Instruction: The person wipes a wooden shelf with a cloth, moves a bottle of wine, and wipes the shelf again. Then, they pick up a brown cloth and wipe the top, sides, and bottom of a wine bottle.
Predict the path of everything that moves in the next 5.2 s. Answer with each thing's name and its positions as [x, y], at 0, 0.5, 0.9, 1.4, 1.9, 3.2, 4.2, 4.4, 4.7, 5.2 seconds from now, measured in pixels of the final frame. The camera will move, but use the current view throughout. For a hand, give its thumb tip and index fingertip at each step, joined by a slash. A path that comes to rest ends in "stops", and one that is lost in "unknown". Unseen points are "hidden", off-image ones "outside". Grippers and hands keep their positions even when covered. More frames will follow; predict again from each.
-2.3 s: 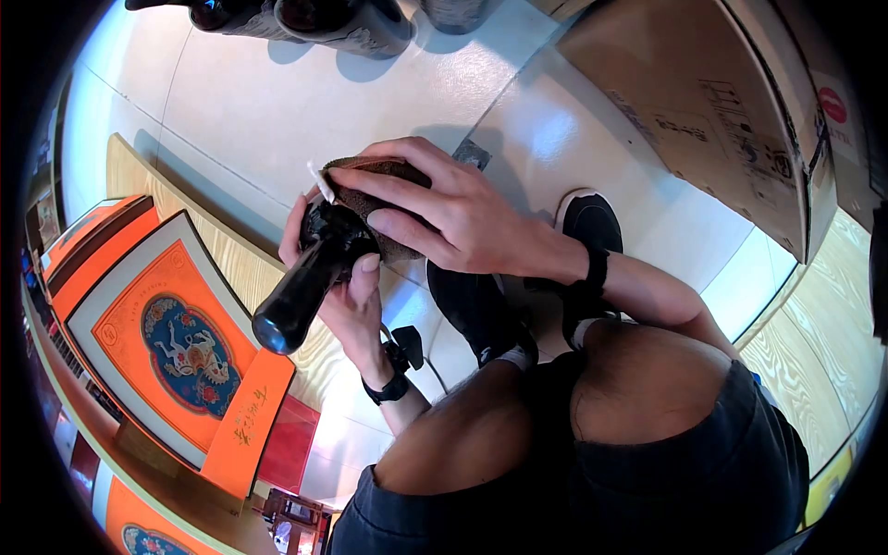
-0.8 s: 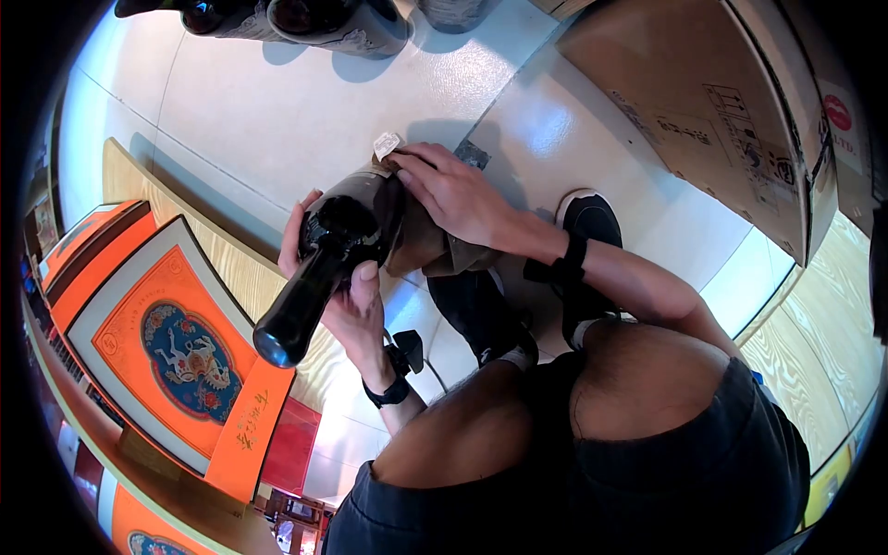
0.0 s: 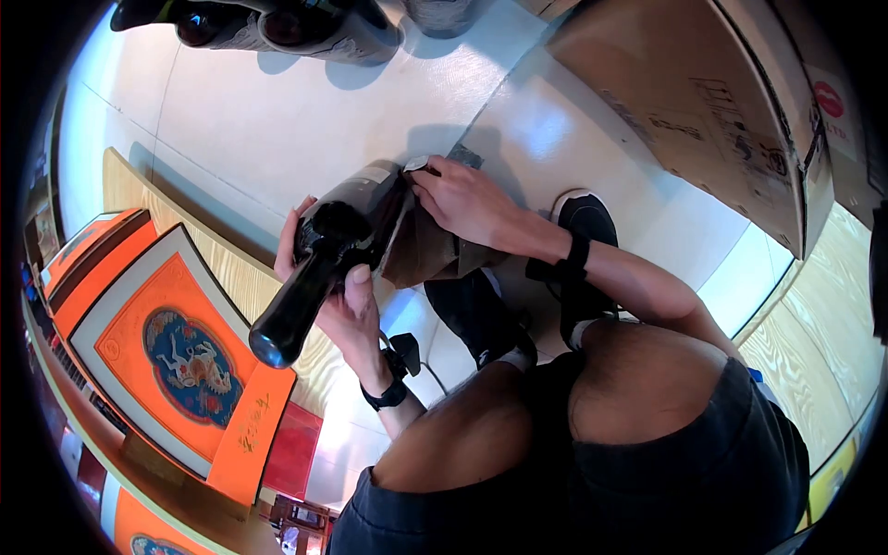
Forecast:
dark glass wine bottle: [339, 236] [337, 236] [336, 236] [338, 235] [337, 234] [335, 234] [326, 247] [323, 254] [324, 254] [339, 245]
brown cloth with white tag: [433, 241] [433, 222] [431, 228] [435, 239] [430, 247] [409, 240] [397, 237] [388, 246] [382, 253] [422, 231]
left hand: [371, 262]/[286, 210] [374, 264]/[284, 212] [372, 263]/[284, 213] [372, 261]/[285, 212] [372, 260]/[286, 211] [369, 257]/[287, 209] [366, 278]/[285, 211] [364, 268]/[288, 211] [363, 280]/[279, 207] [361, 338]/[239, 279]
right hand: [419, 185]/[414, 169] [402, 169]/[377, 153] [410, 176]/[391, 152] [415, 188]/[407, 167] [412, 200]/[405, 176] [405, 229]/[384, 191] [397, 264]/[352, 229] [390, 278]/[344, 246] [384, 275]/[336, 254] [415, 216]/[404, 169]

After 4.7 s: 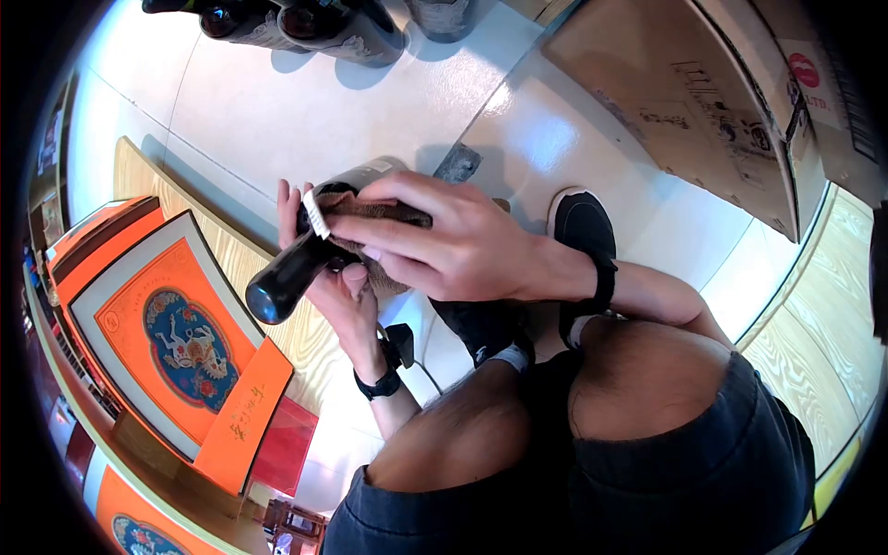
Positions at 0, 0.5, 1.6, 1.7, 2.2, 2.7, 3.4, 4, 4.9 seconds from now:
brown cloth with white tag: [377, 225] [413, 198] [428, 275] [430, 269] [432, 177] [360, 217] [381, 218] [390, 213] [408, 210]
left hand: [358, 250]/[285, 187] [353, 307]/[242, 254] [400, 287]/[379, 283] [400, 287]/[368, 281] [342, 295]/[255, 239] [314, 261]/[302, 181] [330, 241]/[316, 187] [334, 239]/[319, 186] [320, 243]/[319, 187]
right hand: [378, 250]/[334, 221] [408, 186]/[398, 139] [446, 286]/[439, 253] [449, 276]/[450, 250] [422, 211]/[422, 154] [372, 260]/[325, 212] [386, 254]/[350, 201] [400, 243]/[367, 188] [407, 222]/[386, 180]

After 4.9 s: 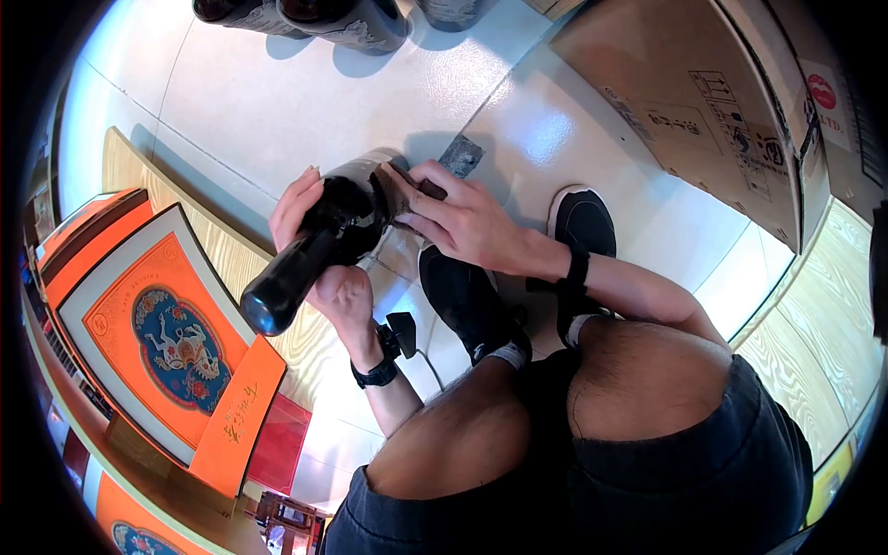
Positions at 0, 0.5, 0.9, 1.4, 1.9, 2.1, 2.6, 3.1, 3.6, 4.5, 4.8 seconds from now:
brown cloth with white tag: [409, 205] [413, 200] [420, 202] [425, 205] [441, 212] [443, 212] [443, 219] [446, 221] [448, 231] [451, 252] [450, 259]
left hand: [319, 243]/[317, 182] [319, 258]/[316, 181] [315, 255]/[316, 180] [323, 281]/[312, 178] [325, 272]/[314, 176] [331, 274]/[314, 176] [323, 251]/[316, 177] [334, 239]/[317, 178] [341, 270]/[318, 177] [337, 253]/[318, 179] [337, 252]/[319, 177]
right hand: [408, 218]/[387, 174] [414, 212]/[392, 163] [414, 202]/[398, 167] [415, 192]/[414, 176] [414, 179]/[412, 163] [411, 166]/[409, 153] [412, 170]/[420, 175] [411, 163]/[429, 179] [413, 166]/[417, 191] [403, 181]/[418, 211] [400, 187]/[431, 214]

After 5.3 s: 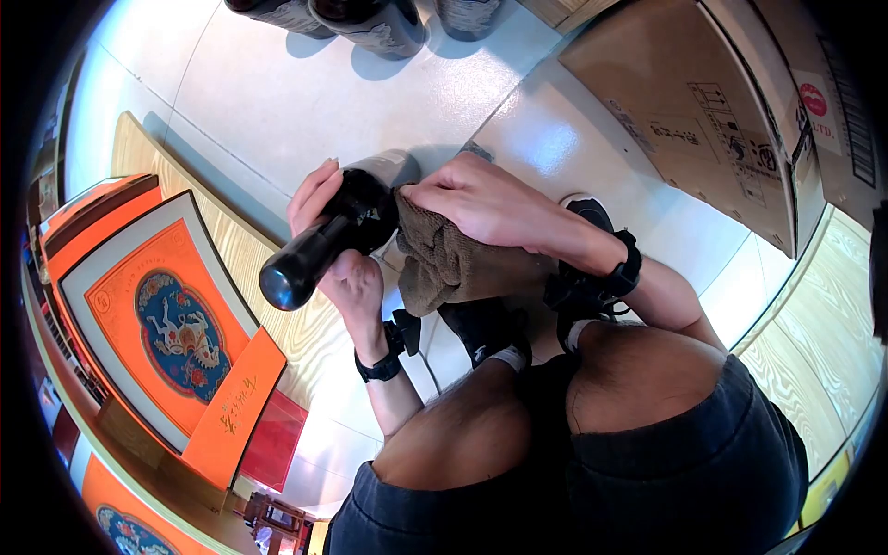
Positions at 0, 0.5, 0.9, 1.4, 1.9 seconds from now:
dark glass wine bottle: [355, 211] [354, 210] [353, 210] [350, 211] [331, 231]
brown cloth with white tag: [458, 257] [455, 260] [452, 264] [442, 274] [385, 222]
left hand: [359, 254]/[335, 168] [359, 259]/[337, 169] [347, 265]/[335, 168] [350, 225]/[338, 171] [337, 242]/[332, 172]
right hand: [405, 190]/[439, 200] [403, 192]/[441, 206] [402, 198]/[444, 213] [398, 212]/[429, 225] [384, 245]/[348, 174]

